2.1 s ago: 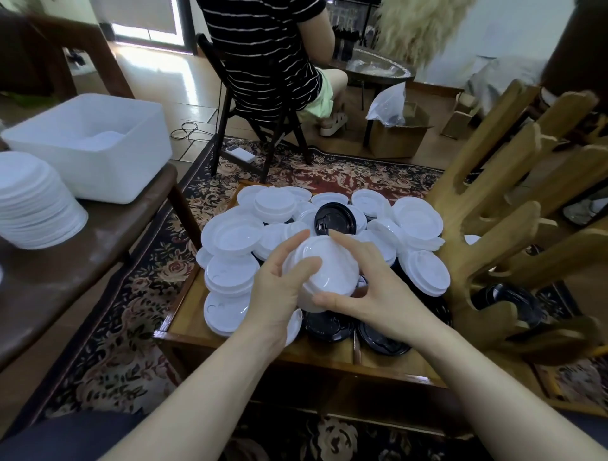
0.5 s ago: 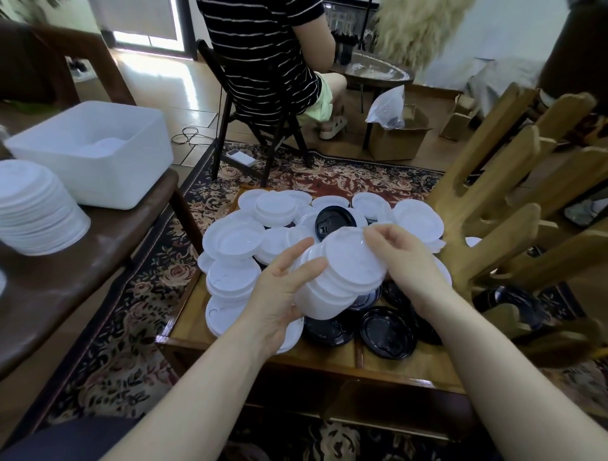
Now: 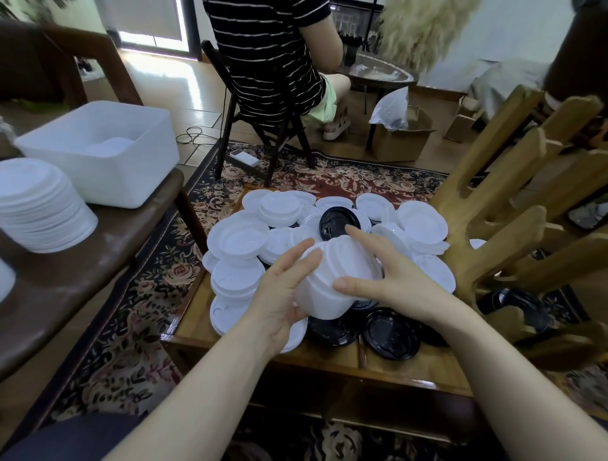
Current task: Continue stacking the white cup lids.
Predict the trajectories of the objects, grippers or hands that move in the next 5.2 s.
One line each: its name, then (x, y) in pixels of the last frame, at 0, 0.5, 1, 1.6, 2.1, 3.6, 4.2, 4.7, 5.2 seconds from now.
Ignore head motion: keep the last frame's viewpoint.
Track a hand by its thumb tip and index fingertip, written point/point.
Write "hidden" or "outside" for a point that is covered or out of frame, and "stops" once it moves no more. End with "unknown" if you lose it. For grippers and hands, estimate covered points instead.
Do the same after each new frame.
stack of white cup lids: (325, 287) (330, 293) (333, 293) (335, 275) (295, 256) (319, 275) (326, 278) (329, 280) (334, 275)
few nested white cup lids: (350, 263) (348, 279) (348, 281) hidden hidden hidden hidden hidden hidden
few nested white cup lids: (340, 281) (340, 281) (340, 281) (340, 281) (340, 281) (340, 252) (343, 264) (345, 267) hidden
left hand: (321, 250)/(319, 236) (317, 251)/(330, 242) (327, 251)/(338, 243) (332, 258)/(329, 233) (291, 237)/(280, 218) (325, 248)/(314, 227) (309, 237)/(321, 236) (318, 242)/(326, 241) (331, 254)/(326, 234)
right hand: (333, 282)/(343, 223) (341, 310)/(326, 239) (328, 306)/(319, 241) (322, 299)/(335, 235) (346, 272)/(361, 218) (345, 279)/(343, 224) (343, 295)/(335, 228) (336, 288)/(330, 236) (325, 293)/(330, 236)

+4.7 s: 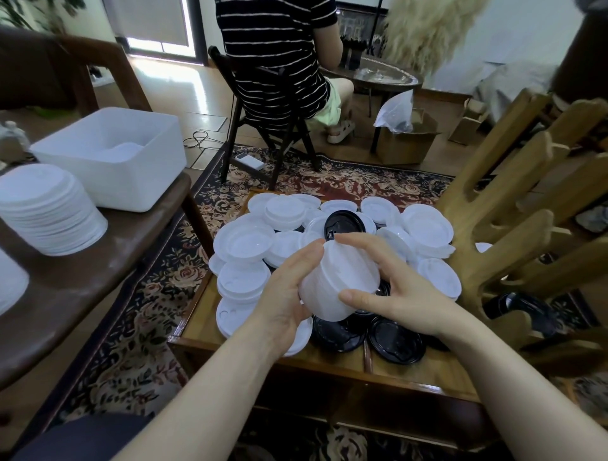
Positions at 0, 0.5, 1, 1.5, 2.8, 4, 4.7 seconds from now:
stack of white cup lids: (334, 283) (339, 279) (345, 276) (336, 274) (331, 279) (342, 278) (341, 269)
few nested white cup lids: (392, 253) (392, 253) (392, 253) (390, 251) (349, 254) (356, 267) hidden
left hand: (324, 246)/(331, 245) (337, 257)/(331, 238) (336, 262)/(336, 235) (329, 259)/(324, 231) (330, 250)/(322, 229) (321, 244)/(335, 232) (335, 253)/(330, 228)
right hand: (342, 292)/(336, 240) (331, 296)/(335, 240) (340, 303)/(347, 231) (374, 244)/(378, 215) (344, 285)/(354, 266) (355, 299)/(350, 240) (336, 295)/(344, 229)

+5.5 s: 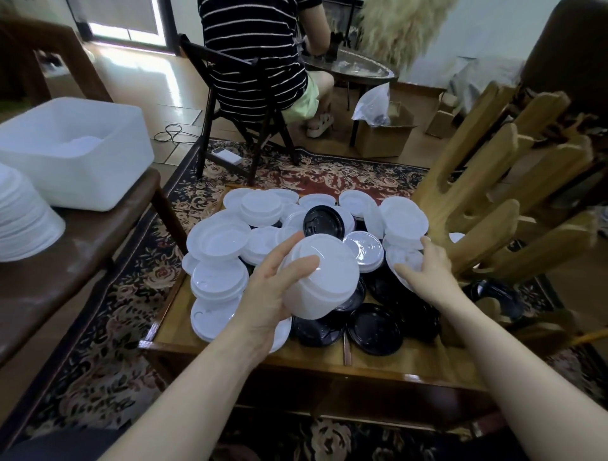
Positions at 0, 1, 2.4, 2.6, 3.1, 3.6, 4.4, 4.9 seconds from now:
stack of white cup lids: (320, 276) (314, 278) (315, 269) (320, 269) (322, 269) (320, 276) (228, 239) (237, 245)
few nested white cup lids: (407, 263) (371, 243) (320, 252) hidden hidden hidden hidden hidden
left hand: (319, 265)/(314, 230) (312, 258)/(304, 235) (303, 249)/(301, 230) (305, 249)/(310, 230) (306, 253)/(312, 231) (311, 256)/(316, 241) (215, 220)/(206, 203) (226, 227)/(218, 212)
right hand: (397, 266)/(421, 238) (358, 266)/(363, 209) (325, 293)/(321, 223) (317, 300)/(320, 220) (317, 303)/(323, 227) (317, 309)/(320, 230) (295, 264)/(299, 234) (275, 242)/(306, 235)

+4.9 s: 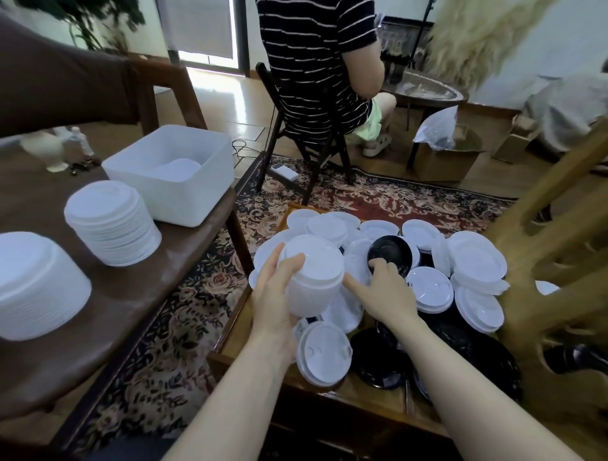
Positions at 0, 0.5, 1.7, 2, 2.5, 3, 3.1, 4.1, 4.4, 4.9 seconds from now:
stack of white cup lids: (311, 275) (324, 275) (368, 301) (368, 302) (372, 308) (377, 303) (379, 304) (370, 301) stops
few nested white cup lids: (359, 262) (376, 272) (390, 282) (388, 281) (391, 289) (390, 289) (392, 290) hidden hidden hidden
left hand: (305, 257)/(293, 239) (318, 258)/(304, 239) (361, 264)/(356, 253) (359, 267)/(356, 254) (357, 267)/(365, 258) (352, 267)/(363, 256) (356, 264)/(368, 259) (365, 281)/(352, 254) (365, 282)/(356, 257) (377, 285)/(355, 257)
right hand: (341, 271)/(370, 265) (362, 281)/(384, 249) (389, 301)/(392, 248) (385, 303)/(391, 248) (397, 316)/(387, 254) (387, 315)/(387, 257) (386, 316)/(388, 258) (436, 294)/(437, 262) (420, 305)/(430, 264) (429, 297)/(439, 258)

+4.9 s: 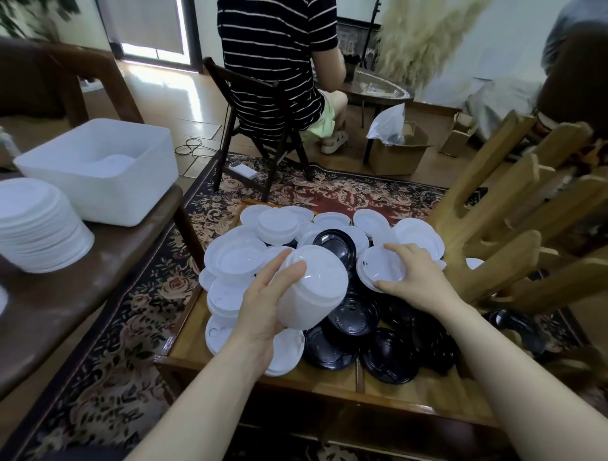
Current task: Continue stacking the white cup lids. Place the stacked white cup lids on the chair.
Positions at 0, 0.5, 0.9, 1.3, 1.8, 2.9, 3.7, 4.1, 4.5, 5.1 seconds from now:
stack of white cup lids: (311, 286) (310, 287) (316, 298) (322, 296) (324, 290) (315, 273) (303, 264) (292, 261) (250, 254) outside
few nested white cup lids: (381, 268) (355, 269) (336, 273) (339, 275) (337, 278) hidden hidden hidden hidden hidden
left hand: (315, 269)/(298, 246) (309, 259)/(303, 241) (307, 257)/(311, 248) (305, 256)/(315, 248) (302, 256)/(314, 249) (304, 251)/(310, 240) (286, 236)/(298, 238) (273, 234)/(268, 215) (240, 232)/(218, 200) outside
right hand: (375, 280)/(383, 243) (354, 288)/(358, 241) (337, 297)/(335, 253) (344, 306)/(336, 253) (335, 309)/(331, 255) (334, 282)/(338, 232) (327, 248)/(317, 226) (319, 247)/(314, 228) (276, 251)/(273, 217) outside

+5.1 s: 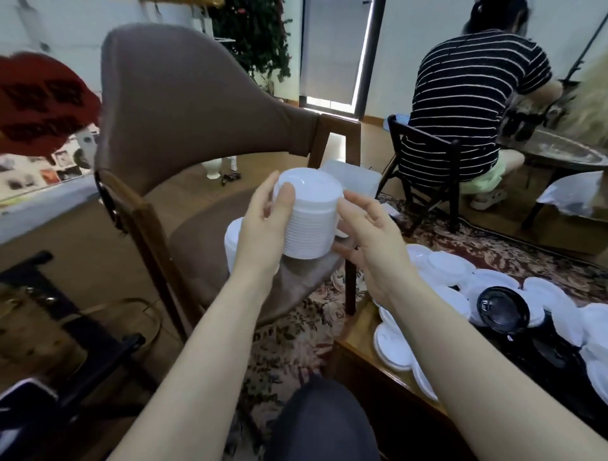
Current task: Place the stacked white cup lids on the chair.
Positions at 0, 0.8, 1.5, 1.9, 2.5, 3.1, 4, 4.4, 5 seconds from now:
stack of white cup lids: (308, 213) (258, 210) (258, 218) (256, 218) (264, 216) (260, 215) (247, 210) stops
few nested white cup lids: (425, 380) (425, 380) (425, 380) (425, 380) (425, 380) (425, 380) (425, 380) (425, 380) (458, 349)
left hand: (286, 182)/(279, 168) (218, 182)/(218, 171) (236, 193)/(224, 180) (236, 201)/(226, 180) (240, 204)/(230, 182) (257, 241)/(233, 201) (440, 306)/(434, 284) (422, 316)/(417, 296) (454, 319)/(446, 303)
right hand: (336, 200)/(337, 194) (274, 186)/(274, 184) (269, 201)/(272, 188) (262, 216)/(268, 183) (262, 216)/(276, 178) (301, 235)/(305, 206) (499, 384)/(493, 330) (455, 402)/(449, 338) (460, 369)/(464, 313)

